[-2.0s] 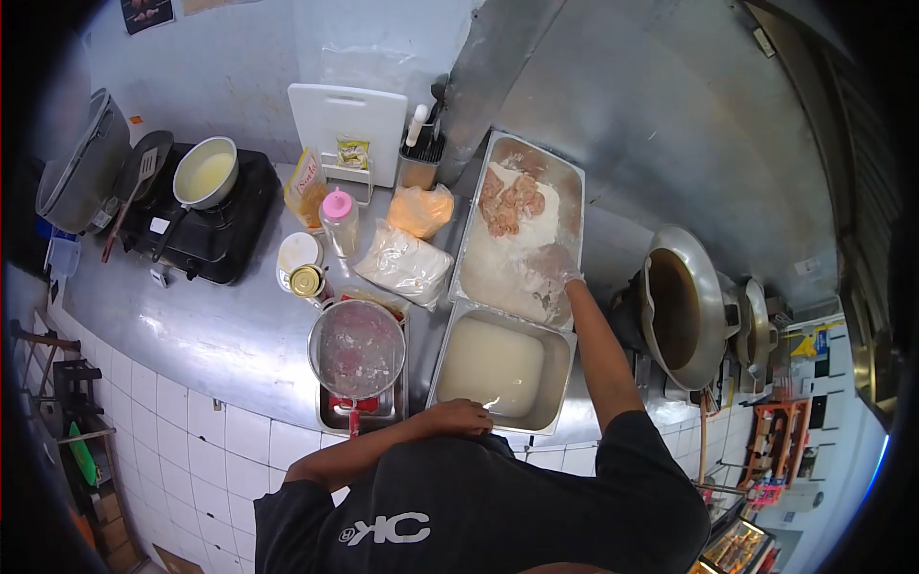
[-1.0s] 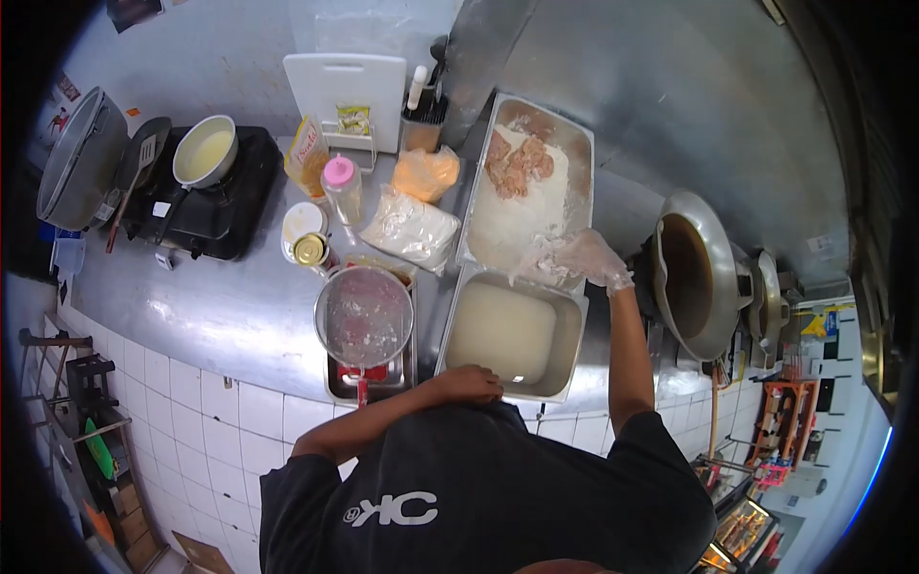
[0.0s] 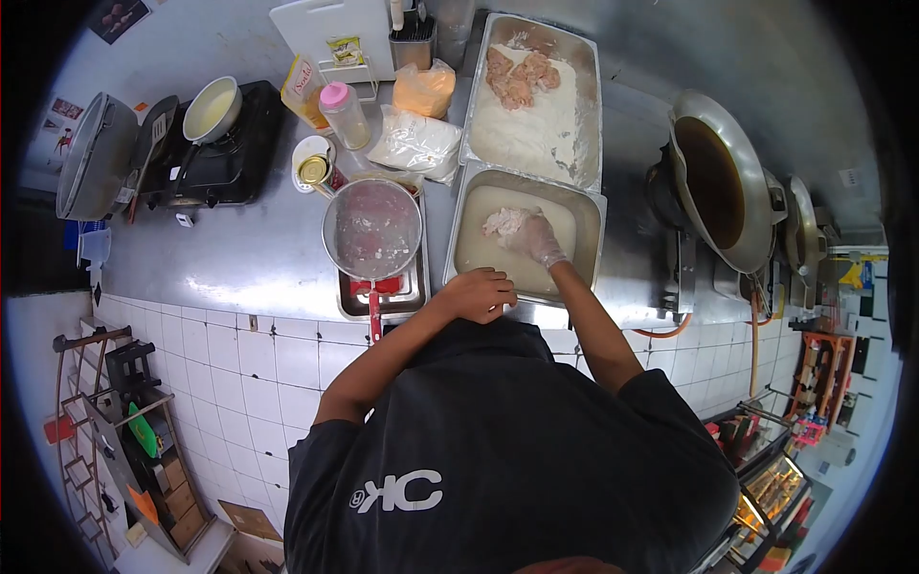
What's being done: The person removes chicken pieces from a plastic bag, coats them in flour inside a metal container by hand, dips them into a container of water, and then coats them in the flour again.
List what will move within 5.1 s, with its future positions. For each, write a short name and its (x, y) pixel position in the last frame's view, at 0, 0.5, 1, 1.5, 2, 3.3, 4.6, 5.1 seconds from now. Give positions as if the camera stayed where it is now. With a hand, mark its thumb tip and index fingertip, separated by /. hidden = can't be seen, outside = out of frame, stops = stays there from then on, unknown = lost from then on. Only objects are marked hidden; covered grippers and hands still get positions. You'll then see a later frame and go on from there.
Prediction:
handful of chicken pieces: (505, 225) (512, 236) (492, 217) (491, 233) (489, 230) (537, 253) (524, 80) (499, 91)
right hand: (501, 235)/(497, 222) (515, 238)/(508, 238) (482, 217)/(482, 210) (480, 245)/(487, 237) (489, 235)/(506, 230) (542, 239)/(550, 246) (534, 77)/(546, 73) (510, 134)/(504, 113)

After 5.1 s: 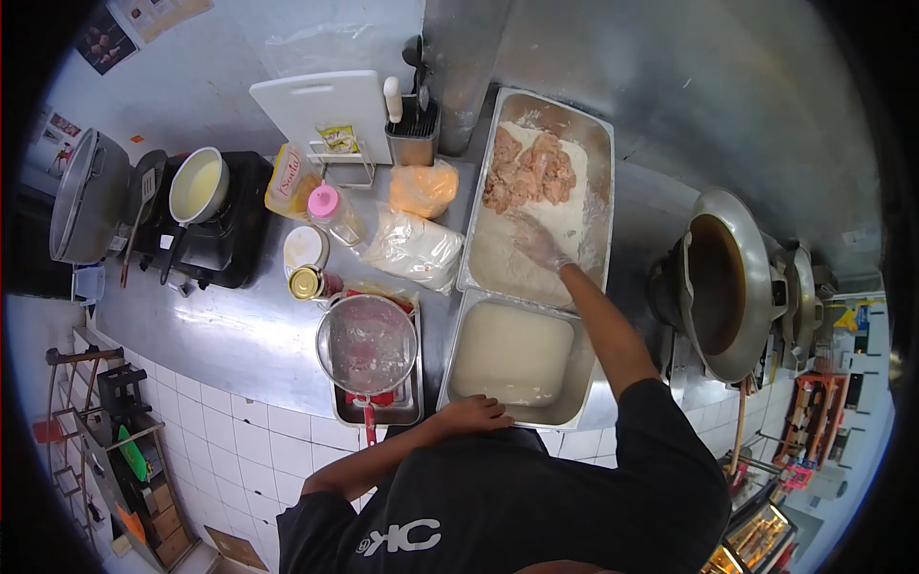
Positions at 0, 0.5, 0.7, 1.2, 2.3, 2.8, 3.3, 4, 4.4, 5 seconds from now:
right hand: (513, 242)/(509, 217) (483, 282)/(478, 261) (492, 287)/(483, 280) (537, 164)/(522, 166) (555, 291)/(546, 276) (481, 270)/(471, 258) (507, 236)/(490, 241) (589, 165)/(570, 155) (569, 155)/(572, 160) (491, 238)/(489, 225)

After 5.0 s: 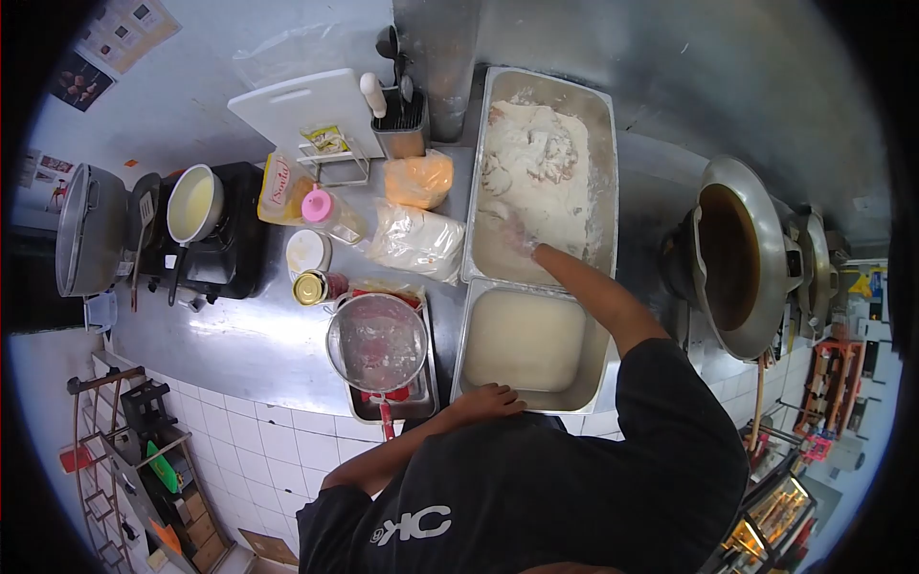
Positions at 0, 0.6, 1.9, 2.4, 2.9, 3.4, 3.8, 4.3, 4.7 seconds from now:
left hand: (509, 414)/(523, 404) (504, 412)/(521, 402) (508, 416)/(517, 405) (530, 412)/(522, 405) (530, 416)/(524, 406) (511, 416)/(517, 403) (506, 416)/(517, 404) stops
right hand: (493, 224)/(491, 211) (492, 272)/(482, 264) (560, 118)/(555, 110) (567, 162)/(566, 162) (518, 250)/(523, 244) (486, 255)/(480, 241) (477, 252)/(472, 252) (563, 174)/(545, 172) (578, 163)/(562, 159)

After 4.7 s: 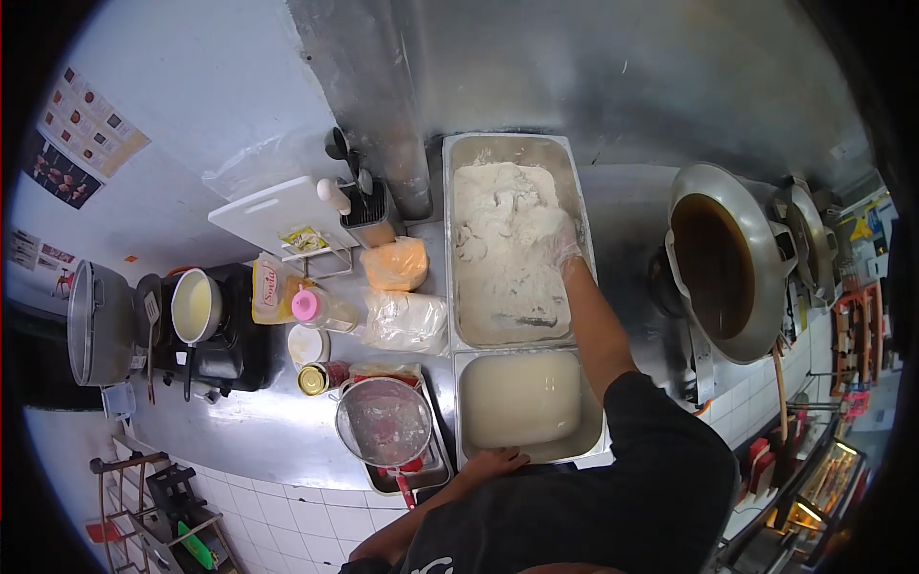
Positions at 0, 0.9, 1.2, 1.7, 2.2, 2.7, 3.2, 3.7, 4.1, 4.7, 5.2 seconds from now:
pile of raw chicken pieces: (508, 210) (505, 207) (507, 262) (519, 291) (519, 291) (525, 306) (523, 299) (515, 280) (498, 265) (504, 255) (497, 253)
left hand: (513, 468)/(526, 456) (515, 473)/(525, 458) (513, 474)/(524, 458) (513, 472)/(523, 456) (514, 470)/(520, 458) (517, 473)/(523, 461) (516, 472)/(523, 460) (508, 468)/(514, 461) stops
right hand: (548, 213)/(533, 212) (493, 180)/(504, 170) (500, 266)/(498, 227) (512, 199)/(512, 190) (472, 246)/(470, 227) (516, 305)/(511, 290) (536, 311)/(538, 299) (551, 253)/(528, 254) (481, 319)/(481, 314) (542, 316)/(538, 300) (459, 309)/(460, 299)

